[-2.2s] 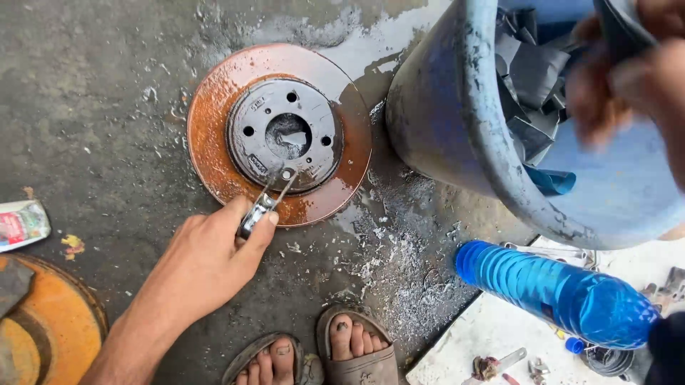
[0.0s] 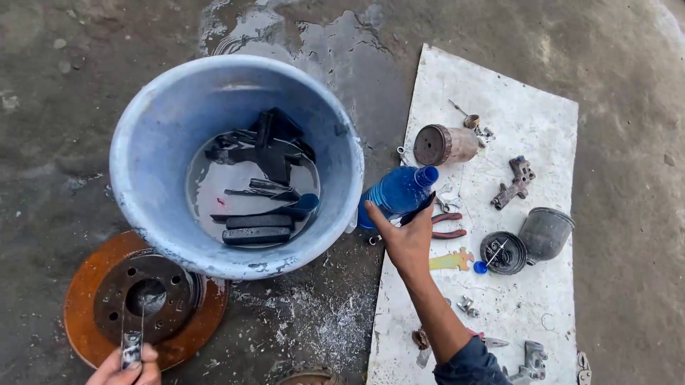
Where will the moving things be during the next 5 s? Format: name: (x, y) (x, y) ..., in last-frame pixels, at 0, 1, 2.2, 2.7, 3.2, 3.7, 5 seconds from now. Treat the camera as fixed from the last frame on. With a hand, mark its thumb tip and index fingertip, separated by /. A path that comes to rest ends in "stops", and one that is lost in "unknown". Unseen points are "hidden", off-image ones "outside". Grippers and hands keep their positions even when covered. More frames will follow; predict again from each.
forked metal bracket: (132, 337) (175, 328) (168, 328) (157, 311) (156, 310) (145, 334) (98, 384)
folded black sandpaper: (420, 209) (212, 321) (189, 309) (179, 317) (177, 321) (175, 320) (218, 348)
blue plastic bottle: (396, 196) (211, 313) stops
left hand: (137, 364)/(155, 351) (172, 355)/(172, 356) (158, 365)/(159, 369) (161, 343)/(159, 355) (162, 343)/(158, 351) (140, 360)/(142, 368) outside
right hand: (368, 205)/(409, 182) (210, 336)/(200, 311) (195, 333)/(163, 307) (188, 334)/(157, 309) (193, 341)/(160, 312) (192, 341)/(174, 307) (208, 340)/(196, 348)

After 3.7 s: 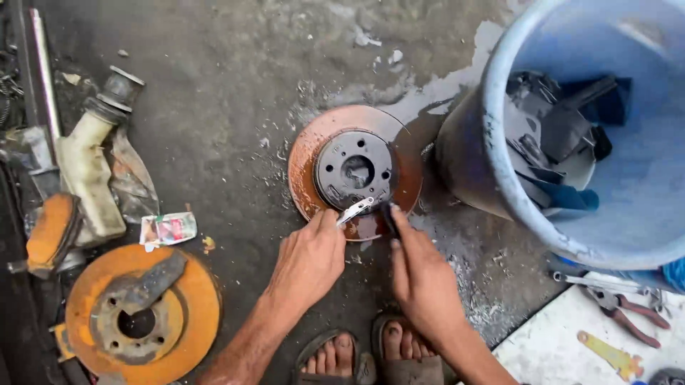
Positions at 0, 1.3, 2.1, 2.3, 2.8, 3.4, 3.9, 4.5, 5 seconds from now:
forked metal bracket: (352, 213) (368, 238) (367, 267) (367, 267) (359, 271) (325, 267) (368, 252) (348, 210) (368, 226)
folded black sandpaper: (390, 221) (417, 273) (403, 270) (403, 273) (416, 267) (608, 69) (584, 113) (545, 141) (544, 142)
left hand: (340, 230)/(334, 236) (349, 261)/(377, 272) (369, 277)/(378, 256) (358, 267)/(367, 246) (344, 286)/(357, 255) (325, 233)/(340, 235) (384, 210)/(391, 210) (352, 180)/(365, 193) (372, 184)/(387, 186)
right hand: (394, 250)/(394, 210) (418, 262)/(392, 258) (382, 287)/(380, 269) (381, 287)/(379, 269) (393, 279)/(388, 263) (564, 95)/(556, 148) (546, 109)/(537, 141) (514, 107)/(496, 124) (513, 139)/(469, 163)

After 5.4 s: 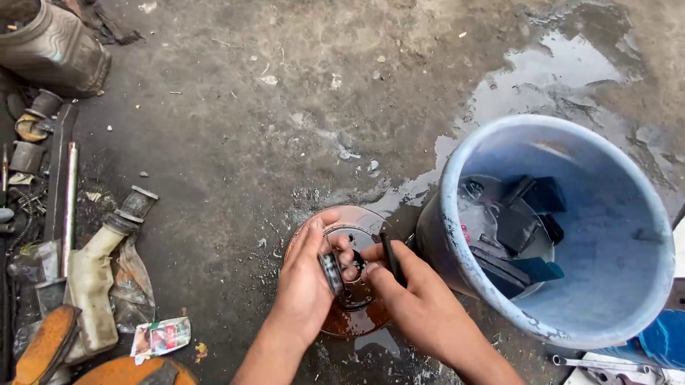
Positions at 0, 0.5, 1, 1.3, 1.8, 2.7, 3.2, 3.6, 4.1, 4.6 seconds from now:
forked metal bracket: (332, 272) (340, 260) (345, 273) (354, 305) (339, 304) (336, 298) (339, 303) (339, 298) (337, 301) (341, 294)
folded black sandpaper: (391, 258) (381, 258) (374, 277) (379, 308) (381, 316) (366, 313) (358, 311) (361, 297) (356, 303) (361, 312)
left hand: (319, 228)/(342, 222) (334, 231)/(357, 205) (342, 256)/(354, 256) (342, 308)/(352, 296) (335, 323)/(340, 311) (330, 318)/(319, 314) (334, 322)/(320, 315) (333, 320)/(318, 311) (334, 318)/(321, 319) (338, 314)/(325, 308)
right hand: (371, 268)/(360, 262) (352, 264)/(344, 260) (346, 285)/(342, 275) (357, 310)/(353, 312) (383, 317)/(374, 320) (344, 322)/(344, 298) (348, 327)/(341, 285) (350, 328)/(347, 286) (347, 328)/(341, 287) (354, 336)/(345, 294)

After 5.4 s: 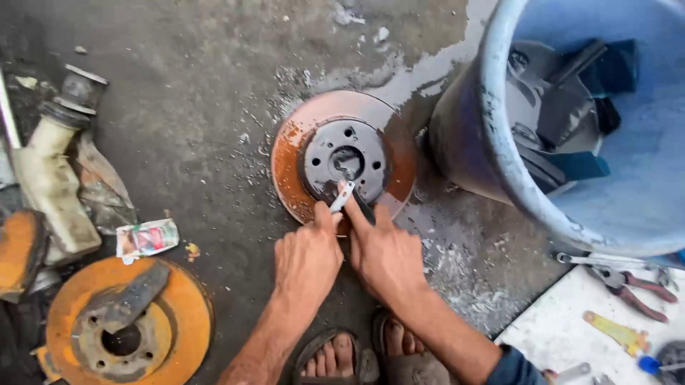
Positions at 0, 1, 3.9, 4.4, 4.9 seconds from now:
forked metal bracket: (340, 199) (328, 217) hidden hidden (301, 215)
folded black sandpaper: (364, 207) (347, 258) hidden hidden (302, 252)
blue plastic bucket with scraps inside: (578, 112) (578, 112) outside (650, 101) outside
left hand: (334, 217)/(322, 214) (337, 222)/(340, 239) unknown
right hand: (352, 228)/(341, 185) (370, 291)/(370, 255) (591, 147)/(622, 158) (536, 219)/(512, 175) (634, 106)/(620, 110)

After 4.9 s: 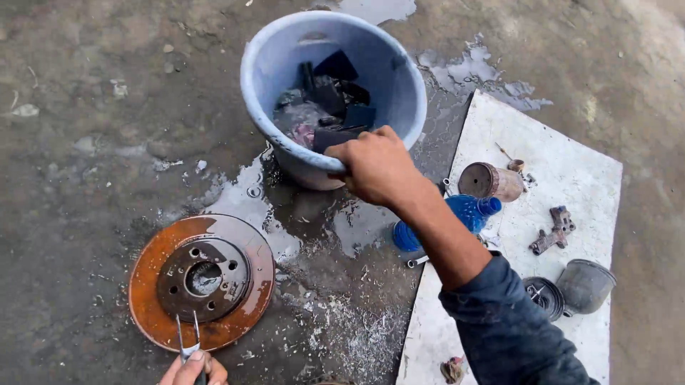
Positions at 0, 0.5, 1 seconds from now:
forked metal bracket: (188, 342) (197, 333) (205, 322)
folded black sandpaper: (201, 378) (209, 378) (234, 340)
blue plastic bucket with scraps inside: (332, 98) (335, 119) (335, 119)
left hand: (201, 349)/(207, 366) (205, 342)/(214, 353) (211, 341)/(234, 339)
right hand: (349, 171)/(342, 176) (326, 218)/(325, 178) (229, 352)/(218, 323)

